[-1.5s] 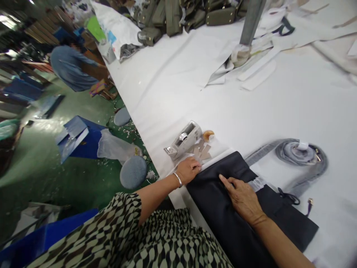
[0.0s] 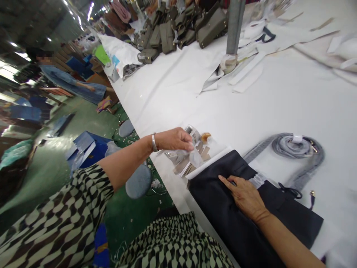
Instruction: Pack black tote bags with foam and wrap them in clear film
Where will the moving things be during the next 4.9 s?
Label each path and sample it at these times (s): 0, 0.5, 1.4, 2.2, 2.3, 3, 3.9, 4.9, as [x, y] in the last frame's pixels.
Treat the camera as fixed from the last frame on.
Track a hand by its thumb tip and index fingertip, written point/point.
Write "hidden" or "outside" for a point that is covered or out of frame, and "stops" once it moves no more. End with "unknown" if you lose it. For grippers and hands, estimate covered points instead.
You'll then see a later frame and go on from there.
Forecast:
black tote bag: [248, 210] [252, 208] [256, 211] [253, 208] [254, 206] [252, 202] [249, 206] [247, 215]
clear film strip: [195, 156] [212, 182] [218, 185] [232, 201] [233, 200] [233, 198] [242, 208] [245, 213]
white foam strip: [209, 162] [209, 162] [209, 162] [214, 161] [215, 160] [212, 162] [217, 158] [214, 160]
left hand: [194, 149]/[188, 153] [256, 226]/[247, 222] [252, 234]/[250, 223] [196, 172]/[196, 176] [197, 173]/[197, 177] [224, 154]/[223, 156] [224, 157]/[221, 158] [237, 198]/[241, 177]
right hand: [235, 188]/[219, 177] [233, 188]/[223, 176] [228, 192]/[226, 186] [230, 188]/[226, 187] [229, 188]/[226, 187] [231, 188]/[228, 189] [231, 188]/[228, 188] [241, 188]/[238, 179]

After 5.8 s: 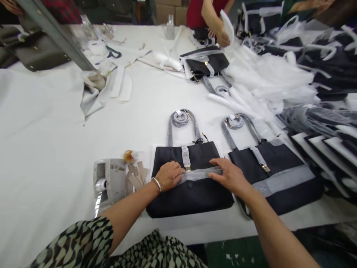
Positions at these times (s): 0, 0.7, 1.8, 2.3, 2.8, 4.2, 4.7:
clear film strip: [196, 175] [190, 188] [190, 179] [189, 180] [193, 178] [181, 180] [177, 179]
left hand: [184, 175]/[185, 172] [180, 174]/[180, 174] [170, 177]/[174, 180] [170, 178]/[172, 182] unknown
right hand: [209, 172]/[209, 163] [214, 198]/[214, 202] [221, 170]/[223, 171] [220, 170]/[223, 173] [220, 169]/[226, 171] stops

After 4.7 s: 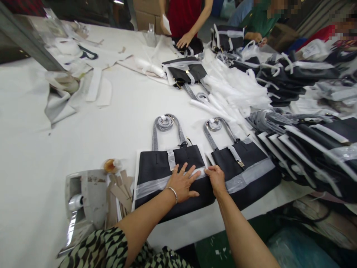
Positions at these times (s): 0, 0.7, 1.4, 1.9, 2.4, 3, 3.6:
clear film strip: [165, 183] [164, 183] [163, 185] [167, 183] [165, 182] [165, 184] [173, 184]
white foam strip: [202, 156] [204, 158] [203, 158] [206, 158] [203, 158] [207, 161] [211, 166]
left hand: [201, 195]/[201, 172] [203, 196]/[202, 172] [203, 196]/[202, 172] [202, 197]/[201, 172] [196, 188]/[193, 167] [197, 188]/[197, 169] [191, 180]/[195, 171]
right hand: [205, 169]/[208, 168] [209, 180]/[205, 173] [206, 174]/[208, 168] [206, 177]/[209, 168] [203, 179]/[209, 168] [205, 180]/[211, 170] [210, 182]/[223, 173]

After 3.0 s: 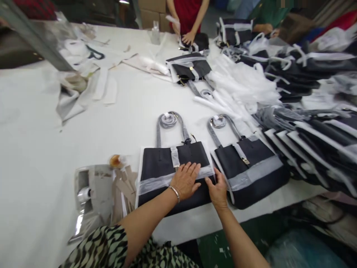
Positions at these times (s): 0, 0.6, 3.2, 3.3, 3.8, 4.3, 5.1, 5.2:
black tote bag: [176, 180] [179, 179] [169, 181] [173, 180] [177, 180] [178, 177] [183, 172] [183, 172]
clear film strip: [167, 180] [175, 180] [164, 179] [166, 179] [169, 181] [171, 180] [164, 182] [166, 181]
white foam strip: [210, 158] [214, 163] [203, 162] stops
left hand: [200, 184]/[200, 166] [194, 177]/[198, 168] [198, 180]/[199, 172] [198, 177]/[199, 169] [200, 175]/[199, 170] [215, 187]/[206, 174] unknown
right hand: [208, 177]/[214, 168] [213, 179]/[227, 170] [213, 169]/[214, 164] [219, 172]/[220, 169] [233, 175]/[230, 174] [199, 181]/[204, 186] [178, 180]/[180, 181] [176, 180]/[178, 181]

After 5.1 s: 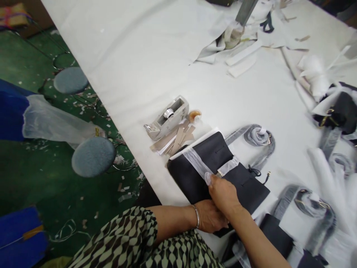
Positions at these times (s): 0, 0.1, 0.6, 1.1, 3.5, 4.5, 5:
black tote bag: [218, 181] [218, 181] [218, 181] [217, 184] [214, 172] [216, 176] [213, 177]
clear film strip: [202, 167] [202, 167] [200, 165] [201, 166] [200, 167] [203, 171] [205, 176]
piece of clear tape: hidden hidden hidden hidden hidden [133, 130] [136, 139]
right hand: [214, 182]/[212, 183] [213, 180]/[211, 181] [203, 174]/[207, 175] [209, 177]/[203, 171] [142, 138]/[146, 137] [134, 127]/[136, 131] [135, 140]/[136, 143]

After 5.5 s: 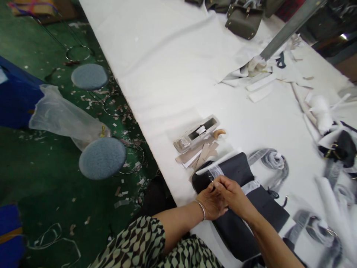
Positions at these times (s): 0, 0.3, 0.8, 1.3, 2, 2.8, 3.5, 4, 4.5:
piece of clear tape: [215, 179] [218, 178] [222, 181] [222, 180] [223, 178] [223, 177] [226, 184] stops
right hand: [215, 183]/[215, 189] [219, 177]/[220, 184] [221, 180]/[223, 184] [222, 179]/[221, 180] [226, 180]/[223, 179] [228, 185]/[223, 175] [227, 182]/[228, 177] stops

